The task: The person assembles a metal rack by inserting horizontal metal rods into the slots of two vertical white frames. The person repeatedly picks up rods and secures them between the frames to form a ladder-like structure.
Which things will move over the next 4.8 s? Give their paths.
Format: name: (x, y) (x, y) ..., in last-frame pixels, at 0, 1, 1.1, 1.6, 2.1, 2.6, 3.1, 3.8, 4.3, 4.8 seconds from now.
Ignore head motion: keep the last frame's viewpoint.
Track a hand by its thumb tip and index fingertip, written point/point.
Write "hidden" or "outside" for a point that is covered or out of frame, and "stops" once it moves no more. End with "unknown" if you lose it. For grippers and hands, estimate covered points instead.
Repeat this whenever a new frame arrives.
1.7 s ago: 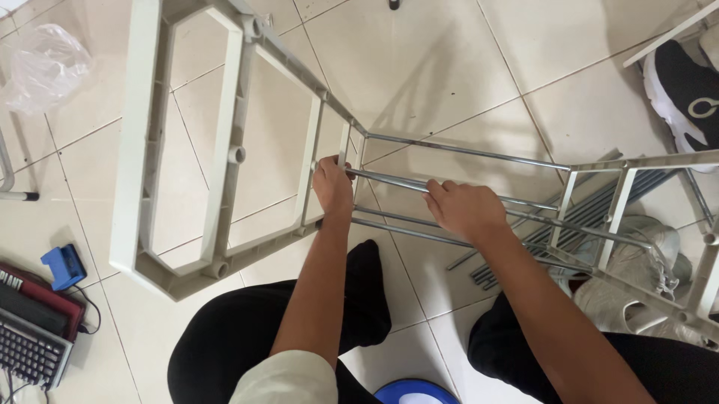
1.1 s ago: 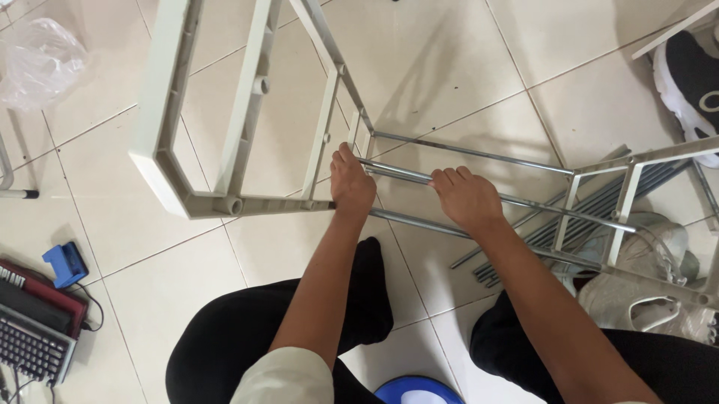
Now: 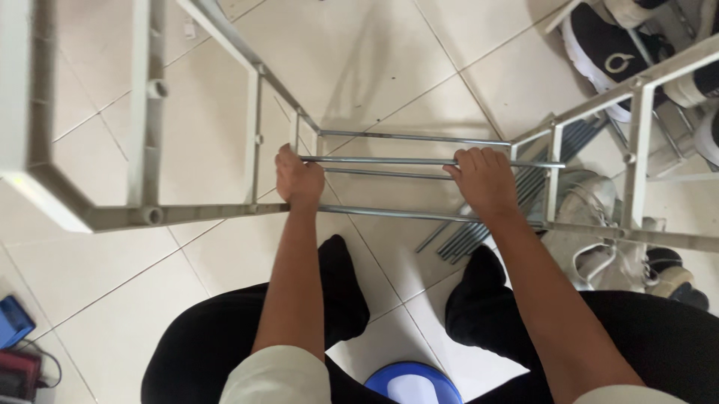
left hand: (309, 165)/(287, 147) (302, 152)/(290, 148) (302, 151)/(296, 150) (332, 150)/(295, 148) (331, 149)/(296, 147) (327, 146)/(291, 146) (323, 144)/(293, 147) (301, 148)/(286, 145) stops
right hand: (445, 170)/(458, 161) (430, 170)/(450, 173) (431, 165)/(448, 171) (431, 161)/(445, 170) (432, 161)/(447, 170) (446, 164)/(460, 158) (456, 147)/(466, 171) (454, 167)/(472, 170) (458, 162)/(468, 162) (484, 145)/(489, 155)

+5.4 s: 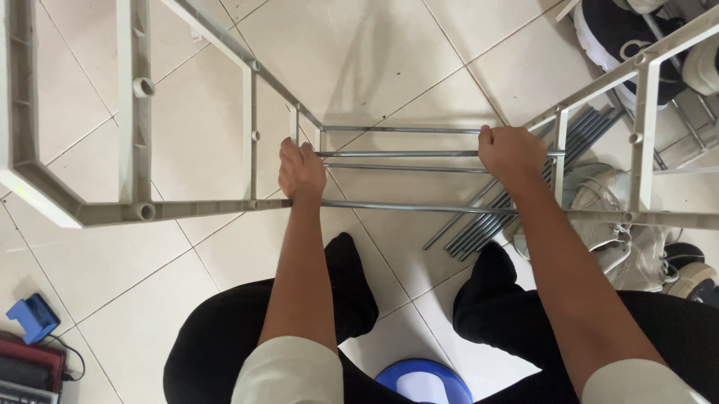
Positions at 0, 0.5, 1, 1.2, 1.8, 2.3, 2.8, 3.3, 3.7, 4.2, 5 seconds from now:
white-framed metal rack: (407, 187) (425, 179) (414, 166) (409, 165) (405, 171) (406, 169) (404, 171) (403, 174) (401, 175) (390, 181) (391, 183)
silver metal rod: (434, 154) (430, 149) (416, 138) (412, 146) (413, 158) (409, 151) (402, 161) (403, 161) (400, 158) (391, 165) (390, 170)
left hand: (304, 144)/(289, 141) (311, 131)/(280, 129) (495, 154)/(513, 122) (504, 142)/(494, 133) (500, 138)/(489, 137) (542, 100)/(523, 123) (538, 104)/(513, 131) (530, 109)/(506, 133) (519, 126)/(530, 105) (520, 122)/(501, 121) (510, 128)/(505, 130)
right hand: (484, 127)/(491, 148) (509, 149)/(556, 132) (522, 138)/(557, 116) (524, 148)/(553, 115) (537, 130)/(545, 102) (533, 122)/(541, 100) (534, 107)/(545, 97) (530, 125)/(536, 103) (524, 131)/(549, 101) (525, 136)/(541, 122) (526, 127)/(536, 125)

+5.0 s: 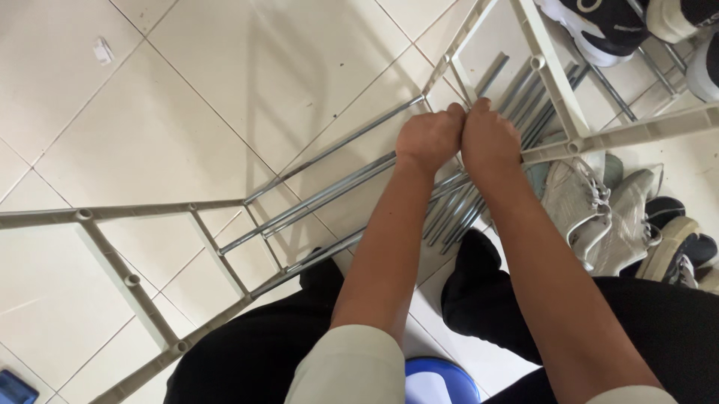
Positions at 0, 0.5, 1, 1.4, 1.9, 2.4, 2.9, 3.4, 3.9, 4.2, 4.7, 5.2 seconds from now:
white-framed metal rack: (346, 199) (345, 195) (348, 195) (350, 188) (367, 179) (370, 177) (359, 148) (351, 157) (338, 154) stops
silver metal rod: (342, 186) (342, 184) (344, 181) (344, 174) (360, 166) (363, 166) (347, 133) (341, 142) (328, 144) stops
left hand: (457, 122)/(453, 124) (461, 118)/(450, 122) (457, 117)/(461, 115) (390, 158)/(385, 140) (267, 210)/(218, 234) (255, 211)/(221, 227) (267, 188)/(211, 217) (264, 188)/(206, 216) (275, 184)/(226, 193) (388, 205)/(381, 192) (390, 222)/(386, 210) (395, 217)/(379, 212)
right hand: (473, 118)/(484, 113) (471, 114)/(483, 113) (470, 115)/(479, 112) (437, 106)/(481, 98) (442, 106)/(494, 93) (464, 103)/(478, 108) (408, 80)/(468, 29) (396, 106)/(422, 83) (398, 129)/(407, 109) (420, 198)/(411, 188) (426, 197)/(414, 183) (417, 198)/(407, 190)

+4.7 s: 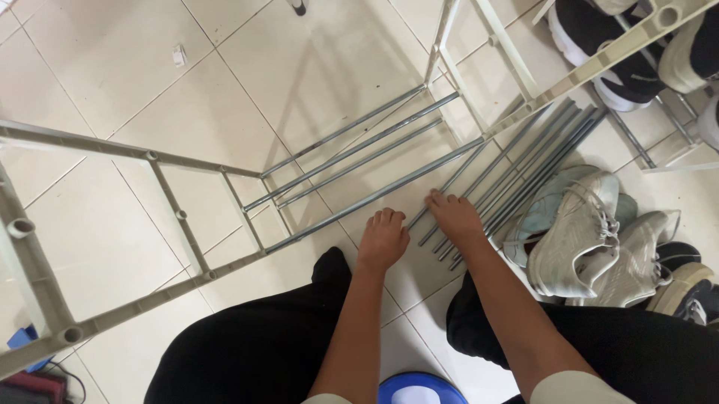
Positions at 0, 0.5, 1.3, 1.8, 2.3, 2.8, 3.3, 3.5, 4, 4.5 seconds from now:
white-framed metal rack: (359, 165) (359, 165) (359, 165) (384, 163) (389, 180) (392, 192) (390, 197) (392, 198) (390, 206) (391, 205)
silver metal rod: (352, 151) (352, 151) (352, 151) (374, 149) (380, 171) (384, 193) (384, 196) (385, 196) (386, 207) (385, 208)
silver metal rod: (461, 171) (469, 171) (482, 214) (436, 129) (456, 172) (410, 216) (364, 170) (379, 169) (377, 188) (373, 183)
left hand: (405, 231)/(402, 219) (411, 226)/(395, 221) (297, 201)/(290, 206) (276, 197)/(219, 205) (253, 193)/(205, 192) (234, 194)/(230, 192) (236, 195)/(239, 199) (236, 192)/(234, 193) (236, 186)/(232, 179) (238, 185)/(229, 174)
right hand: (442, 214)/(431, 199) (433, 210)/(425, 202) (474, 200)/(482, 184) (442, 140)/(465, 126) (458, 180)/(482, 174) (392, 213)/(410, 199) (342, 177)/(338, 169) (354, 176)/(340, 159) (358, 190)/(346, 173) (350, 184)/(354, 172)

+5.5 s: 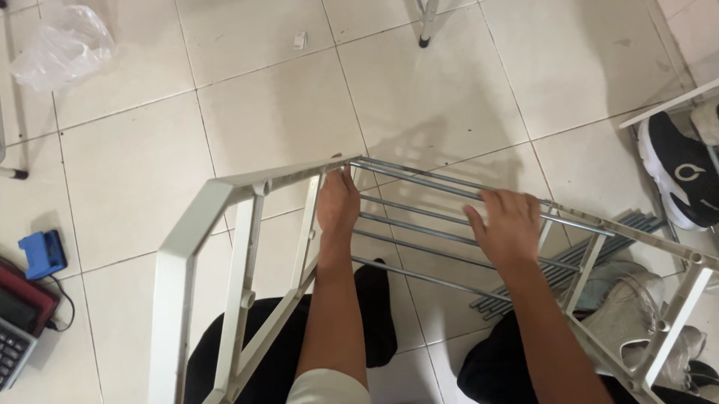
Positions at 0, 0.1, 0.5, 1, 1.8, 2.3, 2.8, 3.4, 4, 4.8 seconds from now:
left hand: (346, 168)/(339, 159) (344, 169)/(338, 156) (356, 174)/(343, 165) (367, 174)/(336, 171) (341, 170)/(324, 157) (352, 173)/(339, 155) (358, 167)/(341, 154) (370, 172)/(344, 157) (367, 170)/(341, 155) (352, 167)/(341, 151)
right hand: (470, 212)/(487, 198) (503, 220)/(527, 205) (583, 229)/(607, 240) (573, 226)/(594, 242) (434, 194)/(438, 178) (433, 186)/(435, 188) (417, 186)/(432, 185) (413, 178)/(429, 192) (408, 168)/(421, 184) (405, 180)/(420, 175)

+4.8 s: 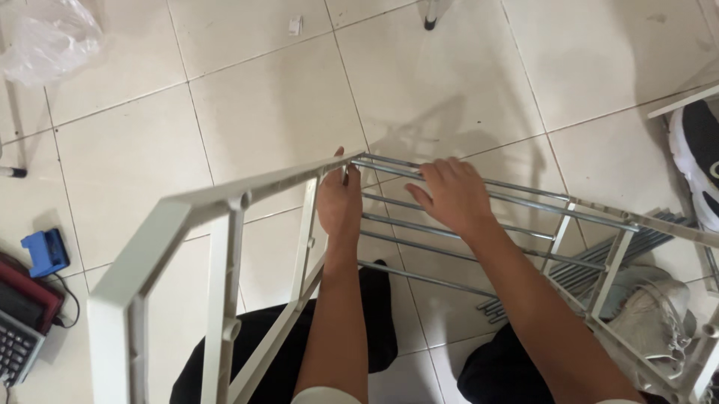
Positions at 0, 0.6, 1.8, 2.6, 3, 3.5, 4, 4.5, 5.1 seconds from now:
white-framed metal rack: (449, 236) (453, 240) (450, 237) (450, 242) (449, 247) (450, 252) (454, 256) stops
silver metal rod: (469, 239) (467, 242) (453, 237) (449, 242) (445, 248) (447, 254) stops
silver metal rod: (490, 194) (486, 195) (477, 193) (475, 196) (471, 206) (460, 203) (468, 209) (461, 208) (455, 205)
left hand: (354, 171)/(342, 153) (357, 173)/(341, 152) (357, 174)/(339, 158) (516, 253)/(525, 214) (608, 231)/(603, 220) (605, 229)/(581, 226) (620, 233)/(581, 228) (616, 236)/(571, 226) (596, 232)/(573, 220)
right hand: (411, 187)/(428, 180) (435, 174)/(447, 193) (550, 231)/(555, 240) (622, 215)/(621, 212) (618, 229)/(617, 218) (628, 230)/(621, 221) (632, 232)/(627, 222) (632, 232)/(626, 225) (623, 228)/(617, 220)

